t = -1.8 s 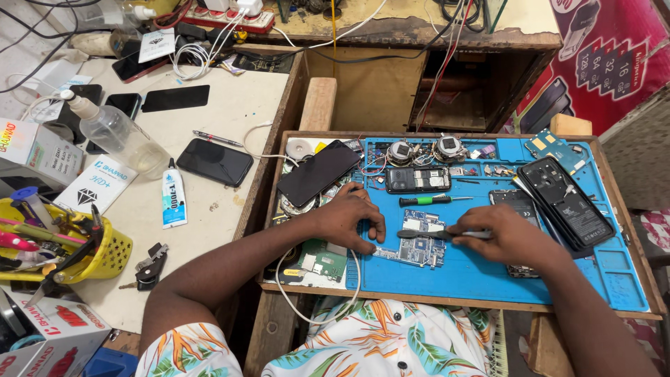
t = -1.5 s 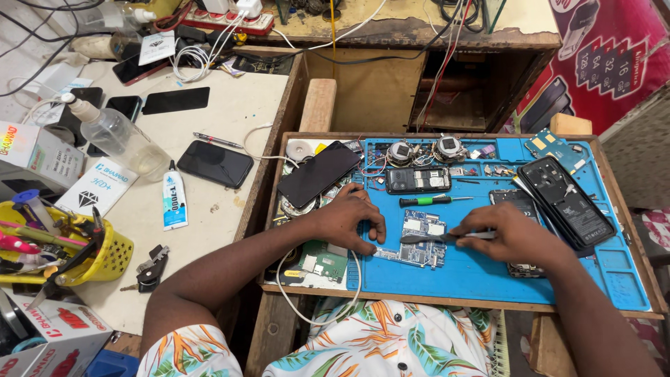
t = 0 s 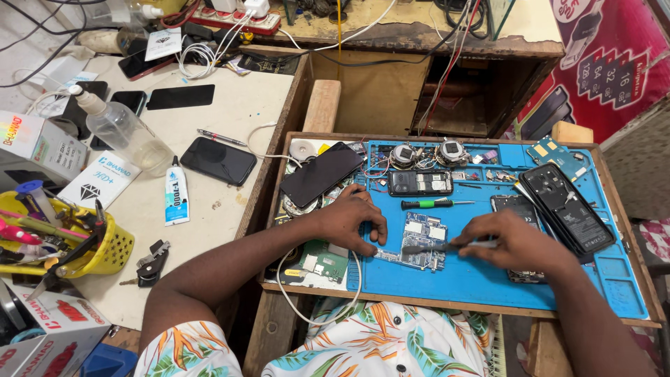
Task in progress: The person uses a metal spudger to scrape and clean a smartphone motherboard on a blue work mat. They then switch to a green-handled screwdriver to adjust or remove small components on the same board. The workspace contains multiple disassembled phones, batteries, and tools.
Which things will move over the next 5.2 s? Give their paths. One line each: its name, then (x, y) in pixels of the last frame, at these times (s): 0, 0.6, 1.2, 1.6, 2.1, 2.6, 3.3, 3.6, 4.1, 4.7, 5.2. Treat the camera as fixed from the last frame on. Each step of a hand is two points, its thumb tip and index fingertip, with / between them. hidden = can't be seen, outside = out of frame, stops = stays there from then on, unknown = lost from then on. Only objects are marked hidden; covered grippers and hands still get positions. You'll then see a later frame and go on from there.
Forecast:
metal spudger with dark tip: (448, 247) (442, 250) (445, 244) (455, 235) (454, 250) (454, 231) (462, 253) (470, 243) (480, 223) (466, 230) (431, 255)
right hand: (461, 258)/(449, 245) (457, 260)/(448, 247) (459, 253)/(450, 239) (468, 246)/(461, 236) (470, 257)/(460, 245) (469, 243)/(460, 234) (477, 260)/(470, 249) (483, 253)/(476, 240) (493, 233)/(490, 222) (478, 242)/(471, 231) (445, 264)/(435, 252)

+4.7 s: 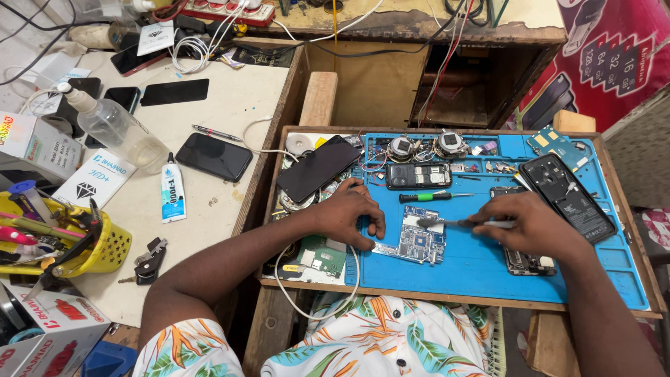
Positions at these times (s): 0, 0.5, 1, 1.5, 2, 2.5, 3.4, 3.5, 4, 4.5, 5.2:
metal spudger with dark tip: (466, 223) (430, 249) (410, 250) (421, 246) (426, 248) (447, 248) (449, 245) (432, 248) (418, 249) (440, 247) (442, 242)
right hand: (477, 236)/(471, 224) (444, 258)/(434, 245) (431, 262)/(412, 250) (441, 254)/(423, 241) (450, 258)/(433, 244) (460, 257)/(445, 244) (463, 257)/(451, 242) (457, 259)/(437, 246) (441, 257)/(426, 248) (453, 258)/(438, 245) (458, 253)/(442, 239)

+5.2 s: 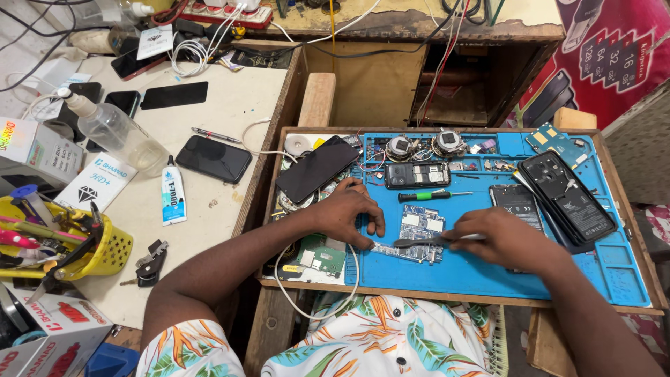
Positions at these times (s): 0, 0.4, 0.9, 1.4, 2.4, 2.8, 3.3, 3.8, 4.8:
metal spudger with dark tip: (441, 241) (434, 242) (437, 248) (417, 246) (426, 246) (432, 247) (434, 246) (455, 251) (451, 235)
right hand: (457, 251)/(441, 238) (458, 252)/(434, 237) (448, 259)/(437, 249) (443, 252)/(424, 243) (445, 253)/(422, 241) (451, 255)/(432, 244) (452, 255)/(432, 243) (472, 258)/(460, 244) (465, 245)/(456, 233)

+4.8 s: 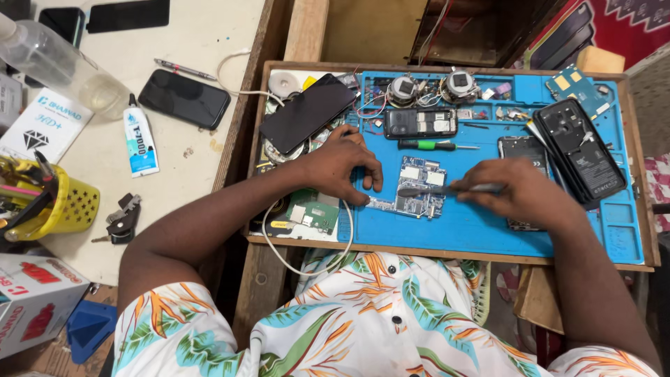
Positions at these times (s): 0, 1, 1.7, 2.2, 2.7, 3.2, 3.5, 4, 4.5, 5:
metal spudger with dark tip: (451, 190) (489, 136) (461, 136) (469, 144) (457, 160) (459, 160) (454, 166) (460, 143) (461, 140) (450, 120)
blue smartphone motherboard: (420, 188) (409, 178) (413, 184) (409, 185) (405, 171) (404, 173) (402, 173) (401, 174) (402, 175) (400, 165)
left hand: (360, 204)/(371, 191) (353, 198)/(371, 179) (390, 226)/(404, 185) (395, 220)/(400, 196) (400, 207)/(392, 190) (402, 205)/(411, 155) (399, 205)/(405, 157) (397, 203)/(402, 157) (398, 203)/(403, 158) (397, 194)/(406, 145)
right hand: (466, 201)/(457, 188) (475, 152)/(477, 130) (464, 167)/(452, 150) (462, 172)/(456, 162) (462, 186)/(446, 175) (461, 187)/(446, 175) (455, 188)/(444, 180) (465, 173)/(455, 162) (469, 171)/(459, 162) (454, 152)/(453, 141)

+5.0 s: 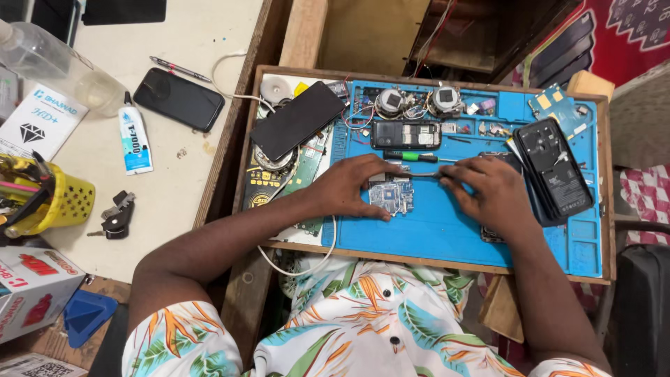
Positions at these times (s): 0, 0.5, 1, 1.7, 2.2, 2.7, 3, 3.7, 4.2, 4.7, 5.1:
metal spudger with dark tip: (443, 175) (433, 170) (477, 184) stops
blue smartphone motherboard: (392, 193) (391, 195) (397, 203) (396, 209) stops
green-handled screwdriver: (416, 156) (416, 156) (412, 161) (416, 161) (413, 166) (400, 174) (408, 172) (405, 172) (415, 169) stops
left hand: (385, 221)/(399, 172) (386, 222)/(391, 180) (383, 223)/(392, 186) (389, 221)/(400, 160) (392, 220)/(380, 178) (391, 218)/(380, 178) (391, 220)/(379, 179) (390, 218)/(381, 177) (390, 219)/(379, 180) (391, 218)/(377, 183) (391, 219)/(385, 181)
right hand: (445, 184)/(444, 174) (434, 169)/(430, 152) (418, 173)/(414, 150) (416, 176)/(430, 135) (410, 178)/(429, 146) (403, 186)/(413, 162) (404, 183)/(423, 158) (404, 184)/(423, 160) (410, 177)/(435, 154) stops

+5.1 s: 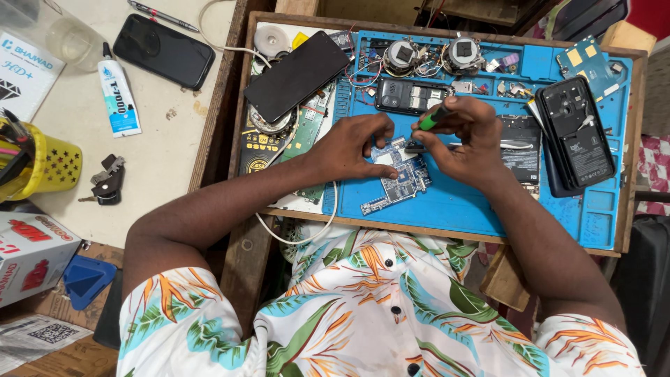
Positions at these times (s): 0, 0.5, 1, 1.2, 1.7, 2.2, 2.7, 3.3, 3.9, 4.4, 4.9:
blue smartphone motherboard: (402, 173) (401, 172) (403, 172) (403, 172) (404, 173) (404, 176) (406, 182) (401, 189) (400, 178) (398, 156) (400, 156)
green-handled screwdriver: (426, 123) (423, 126) (429, 129) (424, 129) (424, 118) (434, 109) (423, 127) (412, 154) (433, 120) (432, 123) (447, 101)
left hand: (395, 181)/(387, 139) (395, 176)/(402, 137) (395, 172)/(404, 149) (392, 172)/(412, 138) (394, 173)/(403, 143) (392, 191)/(402, 147) (396, 200)/(410, 122) (393, 207)/(405, 138) (389, 195)/(396, 153) (392, 171)/(395, 135) (389, 186)/(398, 127)
right hand: (420, 134)/(449, 102) (417, 142)/(432, 90) (423, 142)/(437, 98) (419, 145)/(436, 93) (419, 133)/(439, 82) (424, 121)/(458, 78) (419, 138)/(444, 92) (416, 164)/(411, 118) (430, 134)/(438, 84) (431, 133)/(446, 82) (440, 114)/(467, 64)

